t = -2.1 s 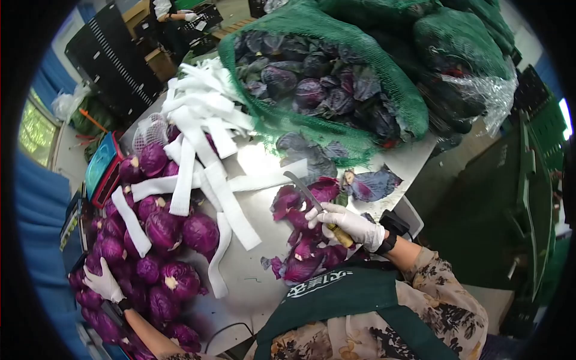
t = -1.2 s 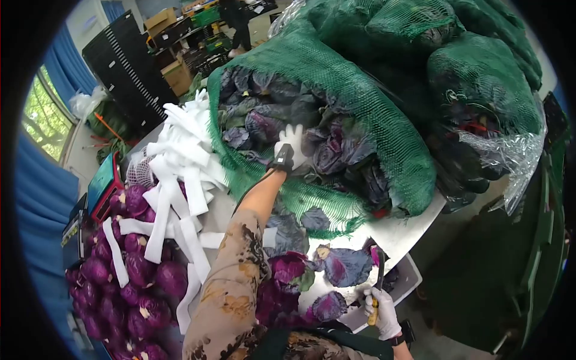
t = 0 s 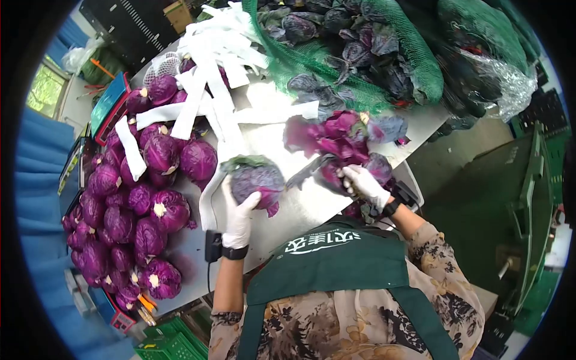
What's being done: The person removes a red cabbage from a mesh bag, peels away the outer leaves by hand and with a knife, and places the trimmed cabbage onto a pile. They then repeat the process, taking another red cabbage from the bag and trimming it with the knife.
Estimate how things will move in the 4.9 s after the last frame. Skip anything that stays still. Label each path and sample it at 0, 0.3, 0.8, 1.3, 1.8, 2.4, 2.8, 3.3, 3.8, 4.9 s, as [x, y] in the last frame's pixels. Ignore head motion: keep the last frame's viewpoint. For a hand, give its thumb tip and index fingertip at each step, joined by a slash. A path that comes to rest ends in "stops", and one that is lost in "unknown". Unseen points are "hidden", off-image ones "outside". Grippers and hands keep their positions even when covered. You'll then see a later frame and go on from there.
curved knife with yellow handle: [340, 173] [388, 165] [322, 144] [369, 126] [339, 169] [326, 174] [321, 173] [326, 175] [346, 149] [313, 165]
red cabbage: [255, 180] [300, 160] [308, 152] [314, 163] [318, 160] [315, 158] [316, 158] [314, 167] [306, 179] [305, 180]
pile of loose cabbage leaves: [337, 144] [387, 139] [376, 123] stops
left hand: [258, 193]/[234, 172] [310, 180]/[280, 153] [325, 179]/[302, 153] [313, 186]/[291, 157] [322, 187]/[300, 156] [320, 185]/[298, 156] [316, 185]/[294, 155] [315, 188]/[289, 157] [307, 198]/[288, 165] [307, 192]/[287, 170]
right hand: [344, 168]/[340, 176] [383, 171]/[381, 176] [314, 160]/[323, 141] [363, 130]/[370, 132] [347, 184]/[349, 173] [336, 183]/[339, 179] [329, 180]/[328, 176] [326, 181]/[319, 166] [344, 159]/[344, 153] [324, 176]/[316, 164]

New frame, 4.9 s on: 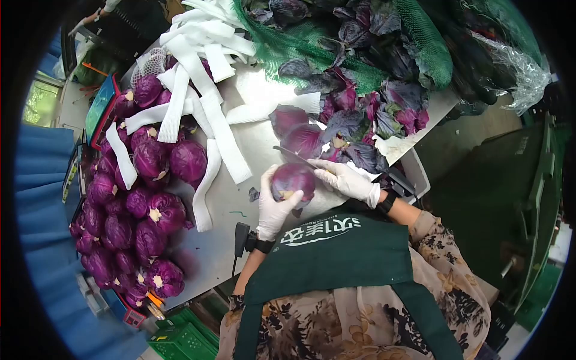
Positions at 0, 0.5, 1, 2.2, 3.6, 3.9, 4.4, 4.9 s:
curved knife with yellow handle: [306, 162] [354, 130] [314, 160] [450, 228] [428, 175] [436, 183] [412, 168] [333, 153]
red cabbage: [293, 184] [280, 181] [284, 169] [541, 169] hidden hidden hidden hidden
red cabbage: hidden hidden hidden hidden hidden [381, 0] [328, 115] [307, 173]
left hand: [300, 192]/[278, 168] [256, 182]/[272, 167] [274, 187]/[257, 153] [530, 167]/[529, 155] outside [401, 2]/outside [317, 114]/[317, 108] [318, 200]/[284, 161]
right hand: [317, 174]/[309, 160] [349, 134]/[349, 126] [296, 176]/[302, 164] [445, 231]/[440, 226] [423, 184]/[416, 189] [433, 196]/[423, 198] [407, 184]/[400, 183] [324, 188]/[321, 149]

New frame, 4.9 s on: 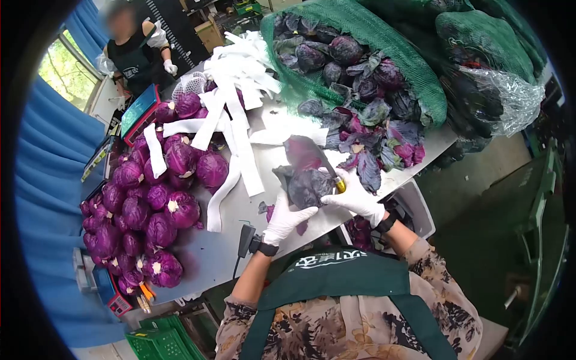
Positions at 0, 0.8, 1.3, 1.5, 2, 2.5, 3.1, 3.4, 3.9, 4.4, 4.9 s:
curved knife with yellow handle: [331, 171] [301, 174] [351, 159] [334, 183] [327, 192] [323, 187] [323, 186] [366, 147] [299, 186] [313, 171] [353, 160]
red cabbage: [309, 186] [303, 182] [303, 183] [301, 181] [302, 183] [301, 180] [301, 184] [300, 192] [297, 191] [301, 191] [294, 199]
left hand: [315, 210]/[292, 177] [312, 203]/[296, 169] [310, 202]/[289, 171] [312, 194]/[288, 170] [311, 198]/[291, 170] [309, 194]/[289, 167] [311, 200]/[291, 174] [304, 200]/[288, 179] [303, 203]/[290, 180] [304, 203]/[290, 180] [302, 210]/[280, 183]
right hand: [321, 199]/[322, 168] [318, 181]/[317, 171] [344, 160]/[346, 156] [338, 191]/[339, 189] [332, 202]/[337, 198] [330, 195]/[333, 193] [321, 189]/[318, 168] [364, 157]/[368, 154] [309, 195]/[305, 174] [322, 181]/[318, 179] [343, 160]/[347, 155]

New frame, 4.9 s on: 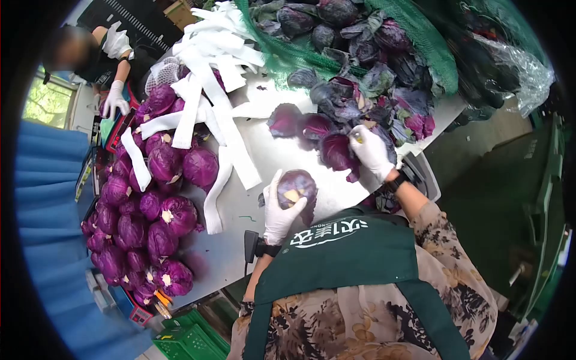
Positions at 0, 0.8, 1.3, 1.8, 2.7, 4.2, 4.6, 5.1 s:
curved knife with yellow handle: [357, 137] [315, 158] [337, 128] [298, 178] [299, 171] [316, 142] [298, 159] [301, 161]
red cabbage: [296, 190] [301, 185] [296, 196] [300, 199] [304, 191] [292, 193] [301, 196] [293, 203]
left hand: [306, 202]/[278, 173] [314, 199]/[285, 170] [296, 197]/[284, 177] [303, 208]/[289, 182] [317, 206]/[290, 174] [300, 201]/[276, 177] [312, 209]/[287, 177] [299, 208]/[280, 186]
right hand: [347, 138]/[350, 131] [315, 174]/[311, 157] [339, 139]/[338, 132] [313, 185]/[315, 176] [318, 183]/[316, 171] [319, 150]/[312, 150] [305, 176]/[310, 165] [308, 183]/[308, 167]

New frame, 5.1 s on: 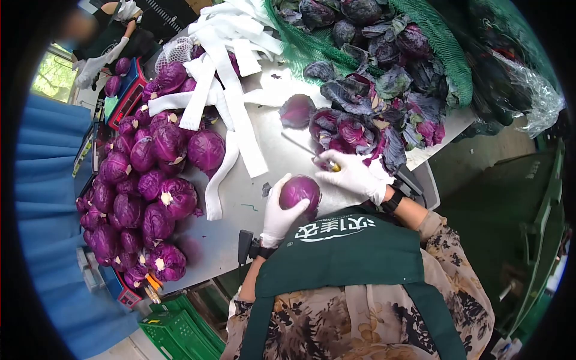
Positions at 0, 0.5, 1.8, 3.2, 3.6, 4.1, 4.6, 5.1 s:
curved knife with yellow handle: [313, 153] [315, 143] [337, 120] [315, 158] [311, 157] [296, 178] [350, 130] [321, 160]
red cabbage: [300, 195] [298, 179] [301, 180] [303, 188] [302, 193] [309, 201] [299, 195] [294, 171]
left hand: [305, 201]/[288, 177] [273, 173]/[294, 168] [274, 179]/[297, 167] [293, 184]/[295, 169] [281, 177]/[297, 170] [303, 184]/[305, 180] [291, 196]/[292, 172] [300, 176]/[273, 150]
right hand: [318, 177]/[319, 160] [311, 162]/[308, 160] [343, 132]/[336, 130] [323, 183]/[326, 169] [321, 186]/[317, 156] [315, 187]/[321, 179] [341, 138]/[343, 135] [305, 178]/[309, 153]

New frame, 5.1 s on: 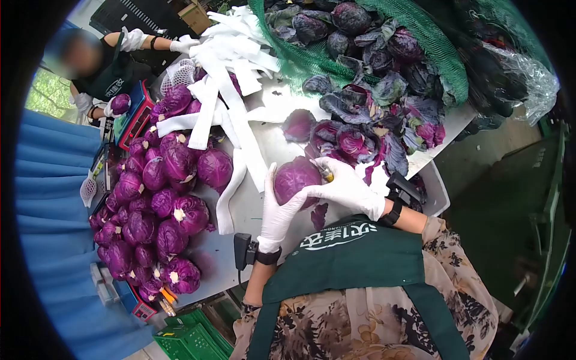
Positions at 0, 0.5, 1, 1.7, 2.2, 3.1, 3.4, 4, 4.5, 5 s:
curved knife with yellow handle: [322, 171] [323, 151] [312, 176] [299, 194] [296, 190] [303, 167] [330, 118] [334, 167] [307, 182] [317, 146]
red cabbage: [297, 184] [298, 191] [291, 182] [292, 186] [295, 191] [297, 190] [298, 194] [299, 197] [302, 204] [305, 204]
left hand: [303, 188]/[276, 165] [295, 196]/[285, 170] [259, 182]/[291, 169] [263, 186]/[291, 179] [269, 184]/[295, 179] [274, 178]/[294, 172] [271, 185]/[293, 172] [282, 191]/[292, 173] [277, 184]/[301, 180] [283, 190]/[303, 180]
right hand: [307, 189]/[311, 165] [314, 171]/[317, 162] [314, 186]/[308, 165] [314, 202]/[299, 166] [307, 199]/[301, 169] [302, 173]/[294, 150] [333, 132]/[328, 132] [324, 170]/[320, 166] [323, 206]/[309, 175] [317, 171]/[318, 175]

